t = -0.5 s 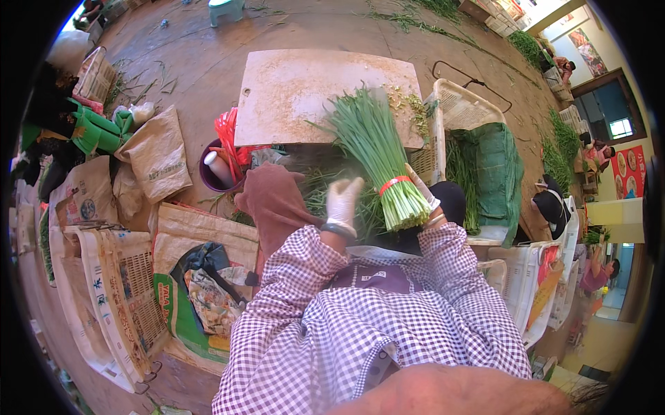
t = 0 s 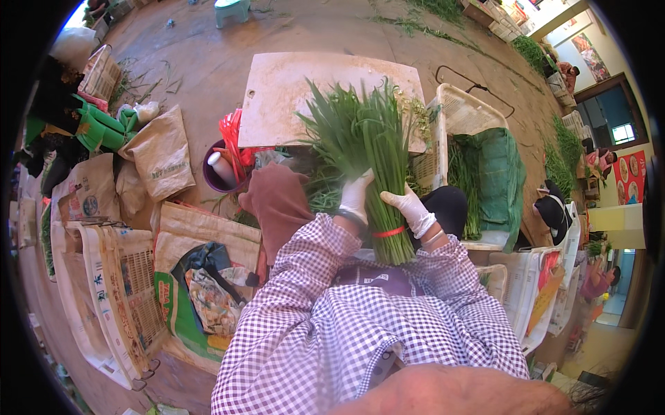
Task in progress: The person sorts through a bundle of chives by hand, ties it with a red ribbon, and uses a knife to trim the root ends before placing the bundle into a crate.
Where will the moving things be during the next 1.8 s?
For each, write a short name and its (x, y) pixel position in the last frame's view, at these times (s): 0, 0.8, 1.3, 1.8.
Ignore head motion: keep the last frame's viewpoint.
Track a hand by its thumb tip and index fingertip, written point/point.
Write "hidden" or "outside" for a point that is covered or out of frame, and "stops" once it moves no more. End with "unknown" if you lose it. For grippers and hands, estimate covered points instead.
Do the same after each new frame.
chive bundle tied with red ribbon: (376, 171) (392, 176) (467, 223) (498, 251)
left hand: (368, 168)/(375, 166) (372, 164)/(392, 163) (441, 187)/(454, 190) (444, 181)/(452, 174)
right hand: (385, 192)/(383, 179) (418, 223)/(410, 200) (479, 281)/(494, 240) (523, 290)/(541, 264)

